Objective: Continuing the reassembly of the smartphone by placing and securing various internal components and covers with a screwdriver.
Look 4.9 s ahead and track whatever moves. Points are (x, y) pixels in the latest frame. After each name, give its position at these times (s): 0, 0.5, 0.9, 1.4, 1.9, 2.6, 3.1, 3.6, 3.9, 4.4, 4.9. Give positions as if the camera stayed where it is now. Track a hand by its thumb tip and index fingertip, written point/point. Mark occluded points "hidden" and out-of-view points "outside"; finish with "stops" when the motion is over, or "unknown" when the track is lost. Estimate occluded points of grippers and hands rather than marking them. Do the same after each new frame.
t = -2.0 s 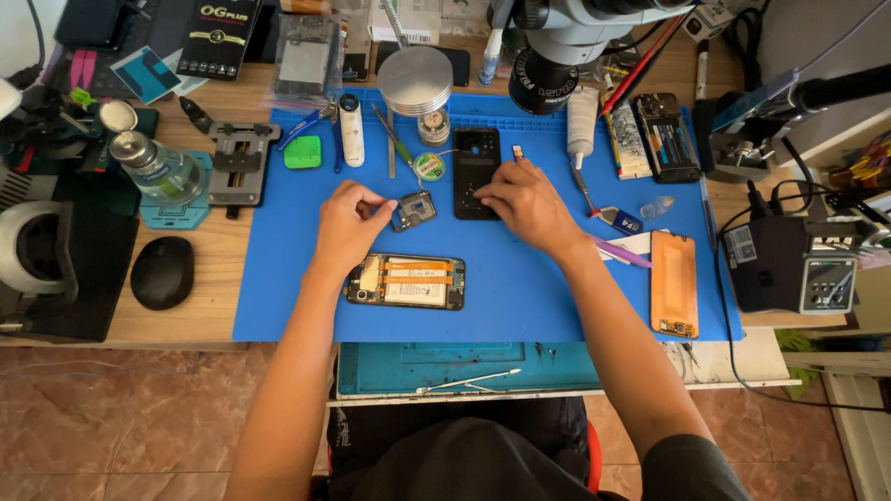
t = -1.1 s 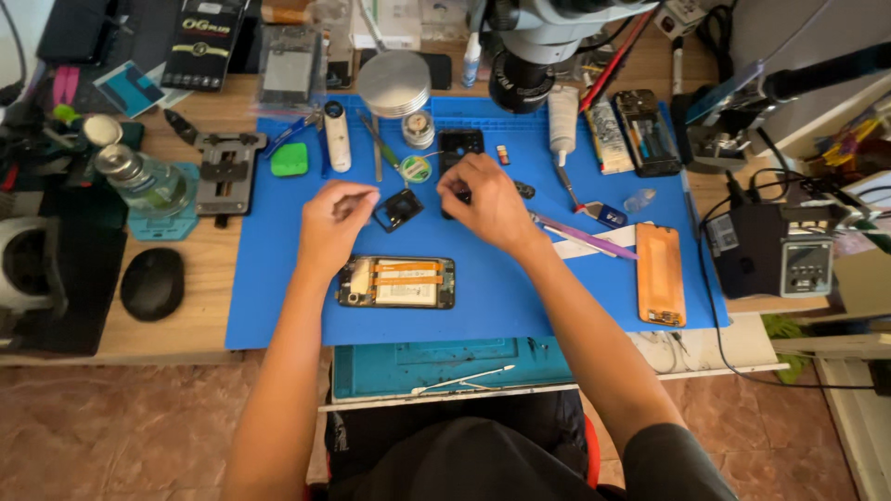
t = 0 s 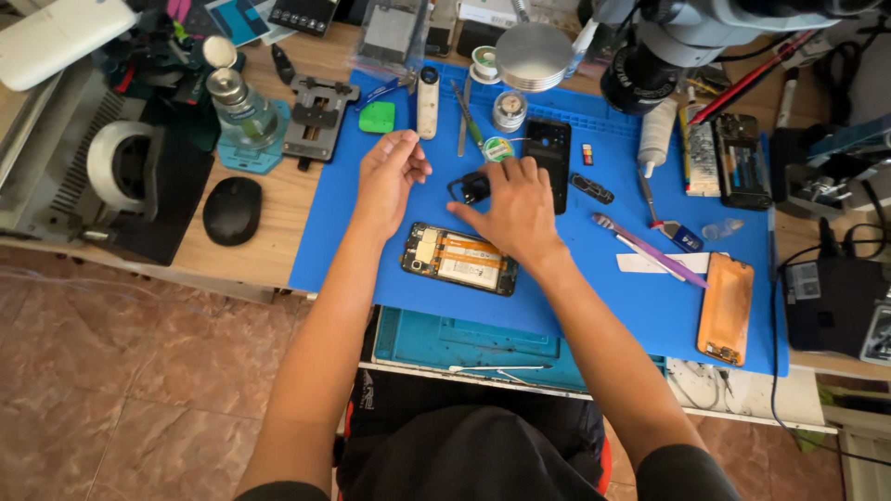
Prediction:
small black motherboard cover: (471, 188) (471, 188) (471, 188) (471, 188) (471, 188) (471, 188) (471, 188) (471, 188) (471, 188) (471, 185) (467, 166)
gray precision screwdriver: (649, 198) (649, 198) (649, 198) (649, 198) (645, 197) (489, 190) (493, 185) (494, 190) (499, 193) (528, 259) (530, 265)
left hand: (413, 135)/(418, 140) (412, 144)/(415, 146) (413, 144)/(419, 147) (417, 147)/(417, 148) (432, 158)/(431, 155) (443, 167)/(444, 165) (445, 166)/(448, 166) (449, 172)/(453, 172) (459, 183)/(465, 173) (462, 212)/(449, 181) (455, 189)/(453, 148)
right hand: (454, 207)/(485, 174) (459, 288)/(467, 232) (455, 283)/(468, 234) (685, 194)/(685, 190) (645, 207)/(654, 199) (493, 197)/(489, 185) (500, 193)/(497, 182) (498, 194)/(497, 187) (506, 196)/(501, 189) (511, 260)/(538, 250) (495, 245)/(497, 226)

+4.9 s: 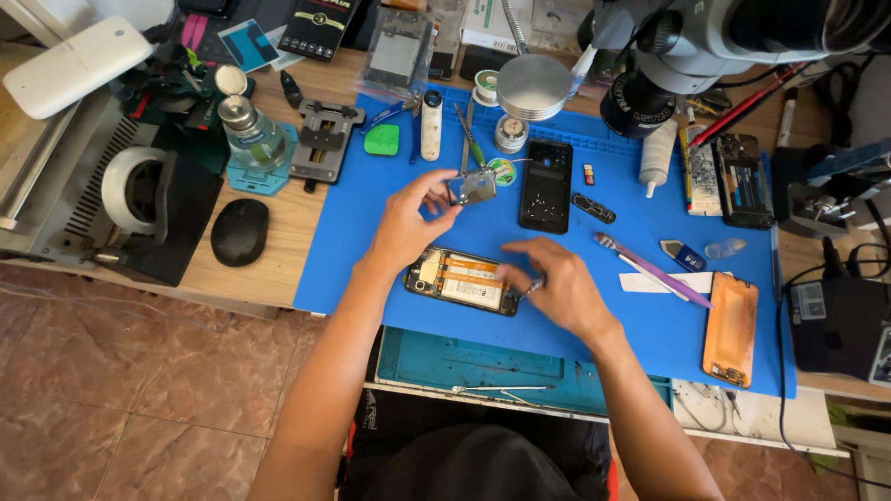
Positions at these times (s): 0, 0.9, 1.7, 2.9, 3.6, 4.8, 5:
opened smartphone with exposed battery and orange flex cables: (464, 281) (464, 281) (466, 280) (463, 272) (467, 194) (486, 227) (497, 241)
small black motherboard cover: (471, 188) (505, 195) (528, 179) (535, 177) (561, 166) (547, 190) (551, 201)
gray precision screwdriver: (533, 287) (578, 213) (612, 211) (621, 208) (644, 204) (632, 214) (638, 228)
left hand: (458, 210)/(456, 171) (472, 210)/(470, 173) (473, 310)/(480, 249) (486, 268)/(474, 257) (460, 196)/(445, 191) (492, 227)/(478, 206) (504, 242)/(504, 208)
right hand: (499, 267)/(500, 248) (529, 202)/(529, 191) (554, 194)/(554, 181) (562, 191)/(562, 180) (586, 185)/(583, 174) (570, 201)/(569, 190) (576, 211)/(575, 199)

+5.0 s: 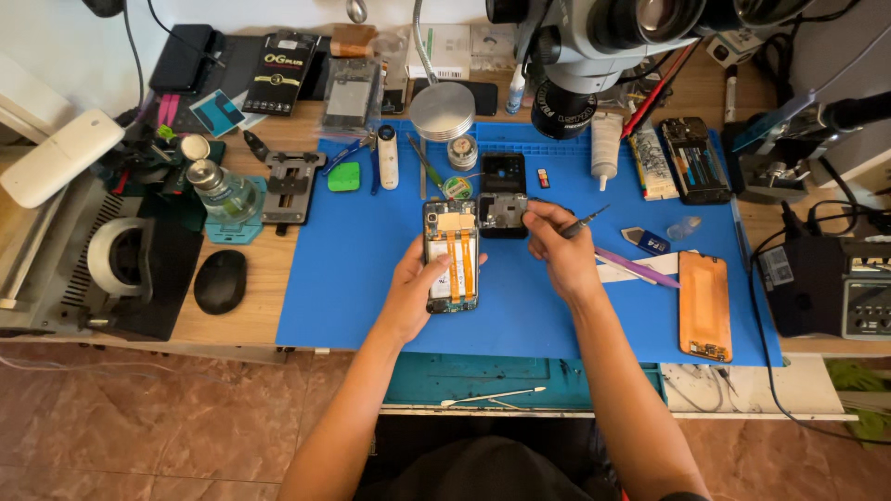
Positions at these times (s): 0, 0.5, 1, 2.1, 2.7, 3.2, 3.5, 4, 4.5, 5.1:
opened smartphone with exposed battery and orange flex cables: (451, 256) (446, 256) (445, 255) (445, 255) (445, 257) (445, 257) (445, 257) (441, 256) (414, 259) (411, 261)
small black motherboard cover: (504, 212) (501, 213) (498, 213) (501, 211) (500, 213) (499, 212) (499, 213) (498, 214) (474, 259) (455, 266)
gray precision screwdriver: (579, 224) (580, 229) (578, 228) (579, 229) (578, 227) (579, 227) (579, 226) (577, 228) (538, 232) (533, 234)
left hand: (454, 256)/(453, 225) (448, 255)/(447, 224) (446, 255)/(448, 226) (445, 256)/(447, 227) (446, 257)/(447, 228) (445, 257)/(448, 228) (446, 257)/(448, 226) (442, 258)/(441, 224) (412, 261)/(408, 227) (409, 263)/(408, 228)
right hand: (528, 217)/(525, 206) (530, 220)/(526, 210) (527, 220)/(524, 210) (528, 221)/(525, 212) (529, 220)/(524, 214) (530, 219)/(524, 214) (529, 219)/(524, 214) (528, 218)/(523, 214) (503, 249)/(502, 244) (512, 254)/(512, 239)

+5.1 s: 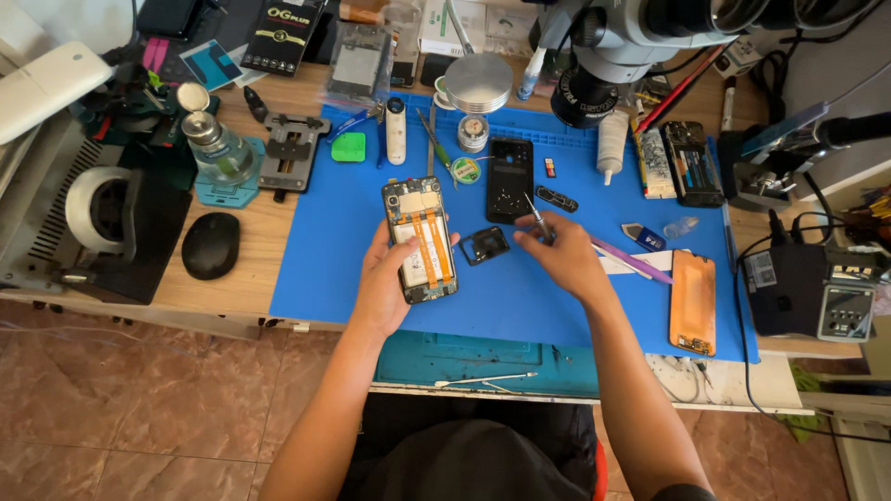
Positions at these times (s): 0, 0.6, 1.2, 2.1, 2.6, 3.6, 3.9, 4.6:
gray precision screwdriver: (540, 223) (553, 231) (496, 231) (484, 226) (478, 224) (465, 217) stops
left hand: (420, 241)/(418, 205) (425, 242)/(423, 208) (431, 247)/(432, 215) (430, 249)/(433, 217) (430, 249)/(432, 218) (428, 247)/(429, 213) stops
right hand: (517, 240)/(518, 226) (556, 244)/(557, 229) (503, 240)/(500, 229) (489, 231)/(488, 223) (488, 230)/(486, 226) (473, 222)/(493, 222) stops

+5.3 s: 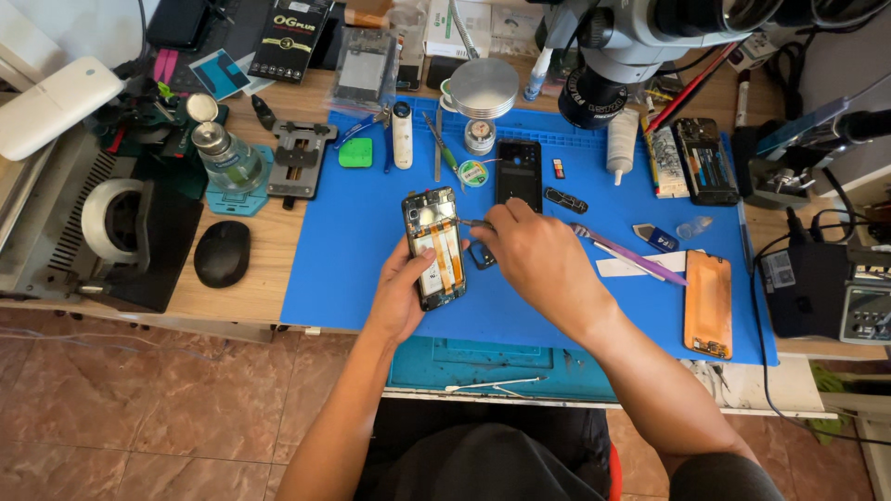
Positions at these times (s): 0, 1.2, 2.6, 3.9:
opened smartphone with exposed battery and orange flex cables: (434, 249) (433, 243) (513, 305) (511, 304)
gray precision screwdriver: (477, 223) (623, 203) (639, 218) (639, 218)
left hand: (435, 250)/(436, 216) (437, 248)/(426, 206) (521, 282)/(536, 279) (507, 275)/(516, 259)
right hand: (484, 233)/(497, 226) (632, 220)/(638, 207) (524, 292)/(543, 231) (527, 264)/(527, 252)

